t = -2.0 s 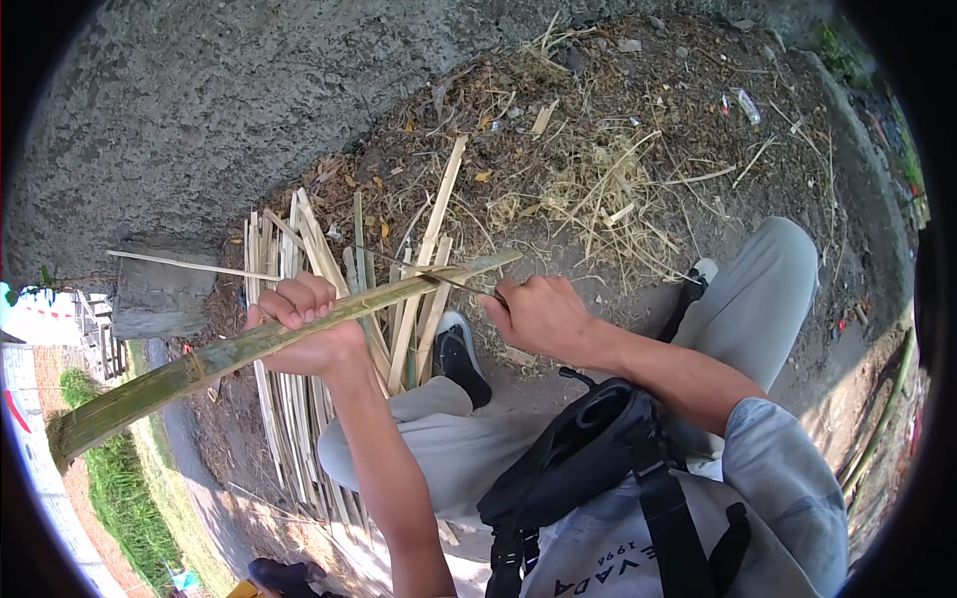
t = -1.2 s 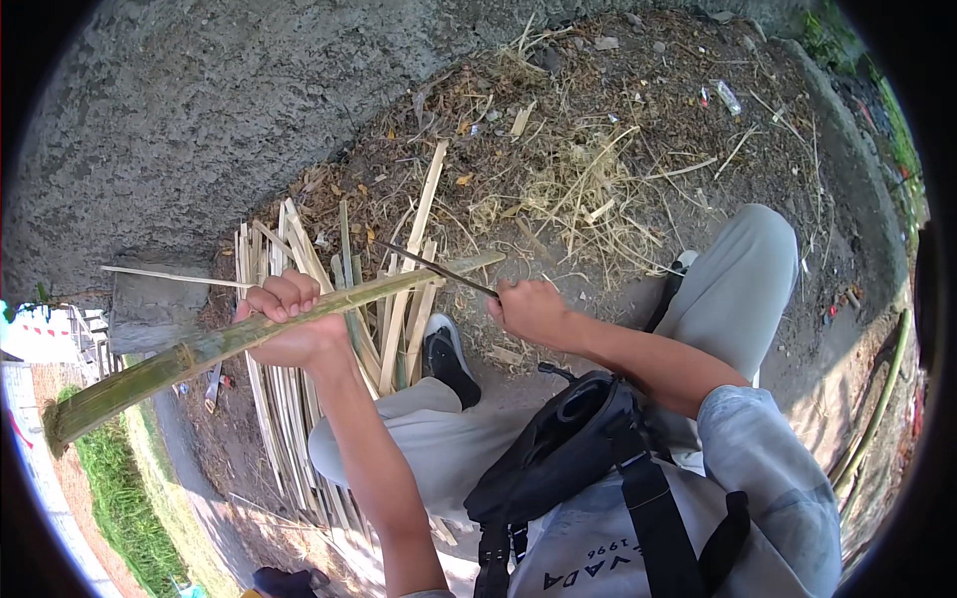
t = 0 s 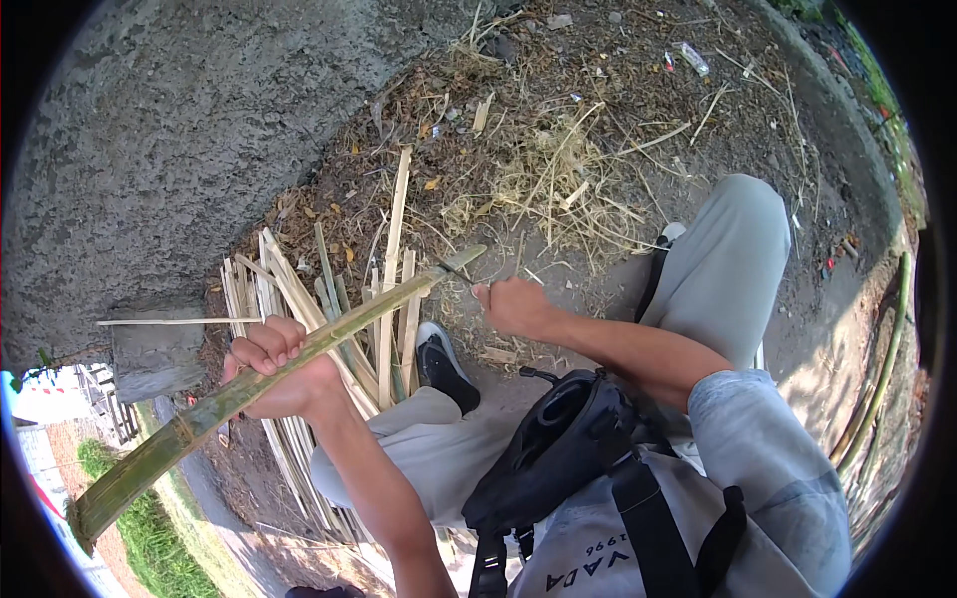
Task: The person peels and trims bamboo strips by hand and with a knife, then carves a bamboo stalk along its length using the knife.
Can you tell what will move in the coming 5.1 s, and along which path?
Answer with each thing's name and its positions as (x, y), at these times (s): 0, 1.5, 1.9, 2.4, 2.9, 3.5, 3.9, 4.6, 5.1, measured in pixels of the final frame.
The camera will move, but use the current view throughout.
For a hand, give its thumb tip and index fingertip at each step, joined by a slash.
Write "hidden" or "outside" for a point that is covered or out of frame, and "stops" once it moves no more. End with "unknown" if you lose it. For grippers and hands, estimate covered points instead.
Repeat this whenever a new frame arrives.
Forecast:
green bamboo slat: (284, 363) (307, 389) (288, 383) (303, 382) (301, 382) (289, 393) (288, 392) (281, 398) (274, 390)
machete knife with wooden handle: (456, 274) (460, 280) (438, 287) (427, 283) (427, 294) (429, 295) (439, 283) (424, 303) (430, 300)
left hand: (225, 356)/(264, 367) (236, 384)/(275, 407) (223, 382)/(258, 393) (232, 397)/(256, 416) (231, 397)/(253, 414) (229, 399)/(257, 411) (227, 398)/(252, 410) (233, 401)/(255, 412) (220, 391)/(250, 399)
right hand: (473, 284)/(496, 301) (478, 302)/(498, 311) (470, 299)/(485, 313) (468, 290)/(464, 325) (455, 307)/(463, 337) (457, 305)/(468, 328) (467, 294)/(478, 323) (451, 320)/(459, 346) (458, 312)/(472, 336)

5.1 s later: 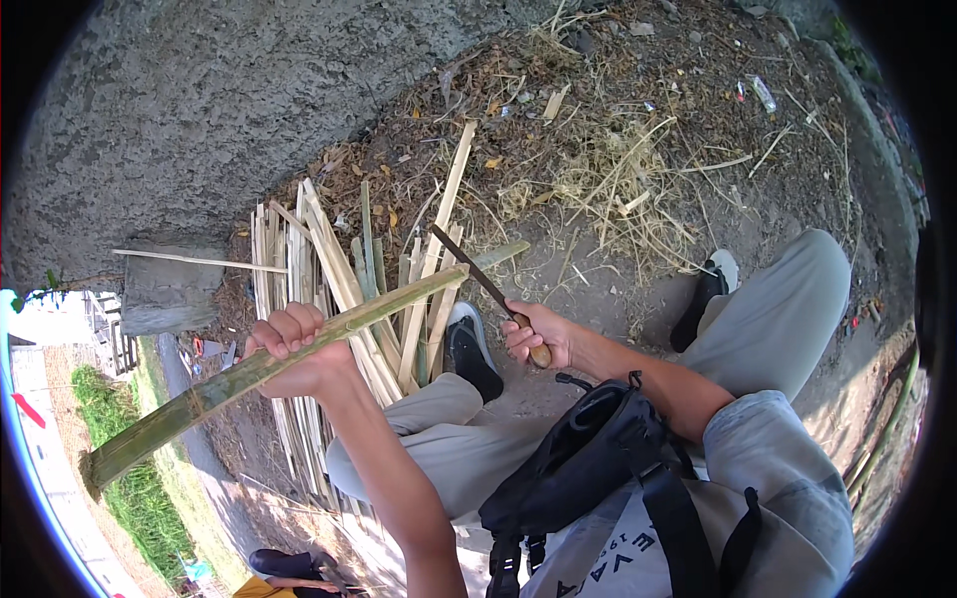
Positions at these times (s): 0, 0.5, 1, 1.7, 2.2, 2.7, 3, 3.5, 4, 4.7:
green bamboo slat: (307, 344) (303, 339) (300, 343) (285, 352) (280, 335) (265, 296) (285, 323) (389, 289) (527, 186) (478, 76)
machete knife with wooden handle: (480, 278) (480, 275) (481, 275) (480, 269) (518, 236) (535, 239) (547, 223) (624, 196) (762, 109) outside
left hand: (243, 336)/(277, 351) (249, 327)/(273, 346) (244, 336)/(268, 353) (251, 334)/(280, 345) (229, 351)/(266, 336) (205, 325)/(244, 273) (213, 344)/(257, 324) (216, 362)/(252, 369) (352, 289)/(389, 281) unknown
right hand: (506, 295)/(518, 322) (511, 293)/(521, 321) (510, 294)/(517, 319) (514, 289)/(526, 323) (536, 274)/(550, 286) (561, 271)/(579, 278) (566, 267)/(581, 281) (588, 210)/(585, 228) (684, 114)/(703, 130) (483, 42)/(549, 14)

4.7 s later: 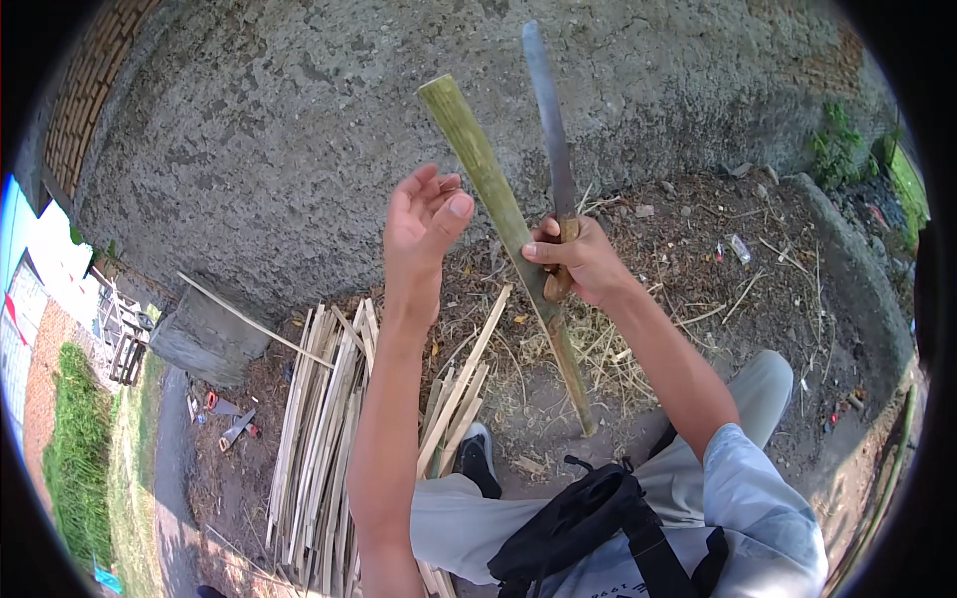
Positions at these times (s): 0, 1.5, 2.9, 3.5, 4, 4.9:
green bamboo slat: (523, 257) (460, 260) (478, 265) (475, 266) (460, 262) (449, 272)
machete knife with wooden handle: (556, 157) (507, 281) (508, 306) (510, 322) (511, 318) (508, 328)
left hand: (446, 187)/(436, 167) (383, 137)/(406, 174) (411, 125)/(431, 153) (409, 130)/(423, 156) (384, 138)/(397, 170) (362, 150)/(375, 181)
right hand: (528, 243)/(555, 231) (543, 324)/(544, 344) (535, 322)/(550, 342) (534, 348)/(548, 363) (539, 338)/(540, 371) (537, 351)/(539, 373)

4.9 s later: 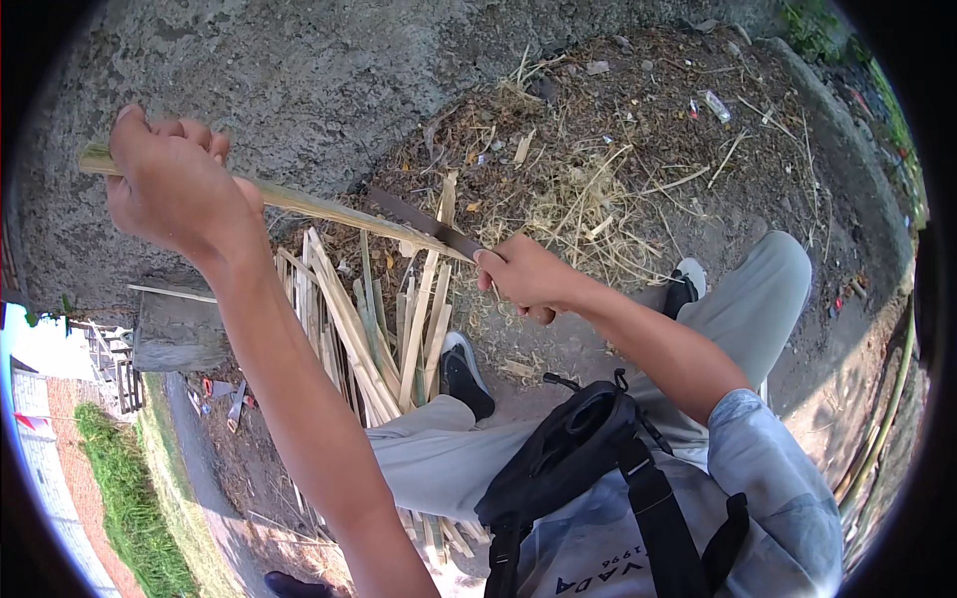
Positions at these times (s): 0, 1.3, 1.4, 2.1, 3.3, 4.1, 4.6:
green bamboo slat: (307, 203) (334, 252) (330, 255) (332, 245) (330, 245) (342, 249) (339, 251)
machete knife with wooden handle: (444, 233) (423, 264) (458, 268) (400, 263) (493, 277) (513, 282) (519, 285)
thin bamboo sliver: hidden hidden hidden hidden (451, 240) (445, 254) (549, 182)
left hand: (141, 110)/(161, 138) (97, 200)/(126, 228) (98, 201)/(126, 229) (106, 188)/(132, 211) (112, 180)/(136, 196) (96, 200)/(117, 218) (108, 195)/(126, 214)
right hand: (486, 255)/(497, 281) (486, 307)/(499, 302) (503, 303)/(514, 298) (451, 305)/(470, 309) (541, 311)/(543, 303) (544, 321)/(549, 311) (529, 304)/(527, 320)

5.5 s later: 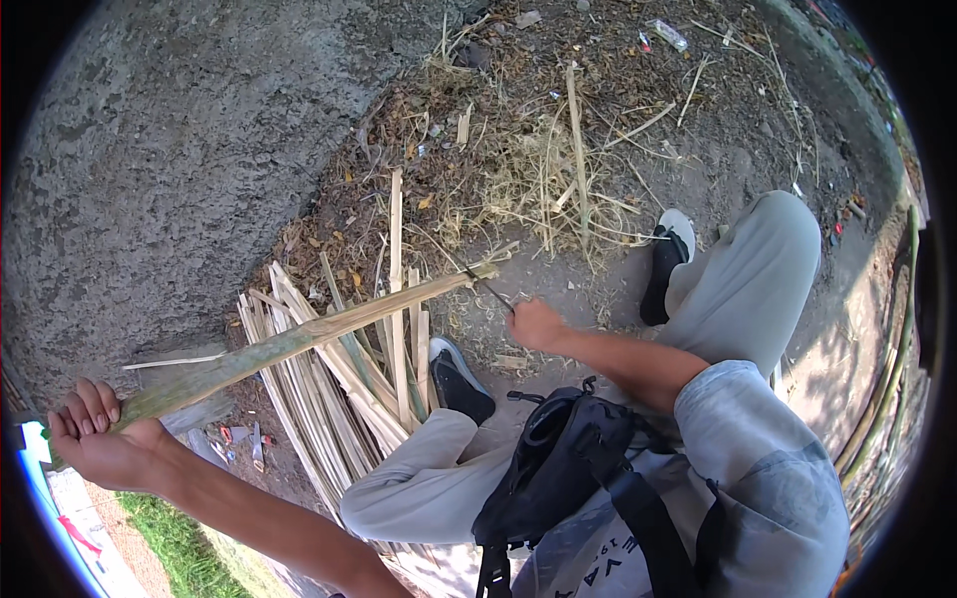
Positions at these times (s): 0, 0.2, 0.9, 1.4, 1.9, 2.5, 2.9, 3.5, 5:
green bamboo slat: (277, 347) (286, 357) (307, 386) (304, 387) (261, 393) (220, 400) (215, 401) (193, 402) (172, 376)
machete knife with wooden handle: (481, 283) (446, 293) (426, 317) (491, 283) (319, 338) (355, 334) (336, 313) (351, 298) (340, 307)
left hand: (53, 405)/(79, 430) (64, 433)/(93, 459) (102, 507)/(126, 518) (102, 497)/(128, 510) (75, 469)/(110, 496) (47, 437)/(85, 469) (36, 435)/(75, 462) unknown
right hand: (512, 313)/(522, 320) (485, 328)/(497, 329) (468, 334)/(479, 335) (505, 312)/(517, 321) (372, 363)/(406, 365) (397, 363)/(429, 361) (422, 359)/(448, 354) (430, 348)/(459, 344) (393, 346)/(443, 343)

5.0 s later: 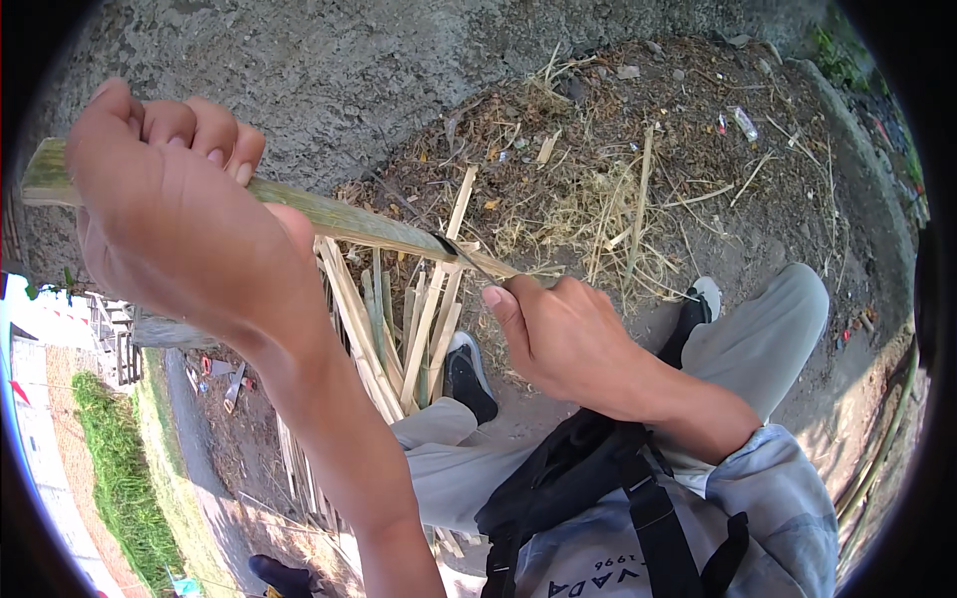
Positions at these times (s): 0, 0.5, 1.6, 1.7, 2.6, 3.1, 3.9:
green bamboo slat: (314, 212) (307, 221) (341, 219) (329, 223) (325, 227) (363, 214) (351, 278)
machete knife with wooden handle: (449, 245) (479, 229) (469, 248) (439, 236) (426, 234) (506, 263) (502, 283)
bamboo sliver with node stub: hidden hidden hidden hidden hidden (508, 258) (531, 197)
left hand: (125, 90)/(153, 126) (112, 90)/(137, 140) (141, 80)/(162, 134) (132, 95)/(148, 147) (110, 110)/(134, 160) (150, 67)/(174, 126) (74, 220)/(102, 282)
right hand: (493, 291)/(527, 308) (541, 291)/(556, 315) (507, 292)/(531, 311) (499, 286)/(524, 306) (491, 297)/(517, 310) (542, 297)/(556, 305) (535, 304)/(544, 307)

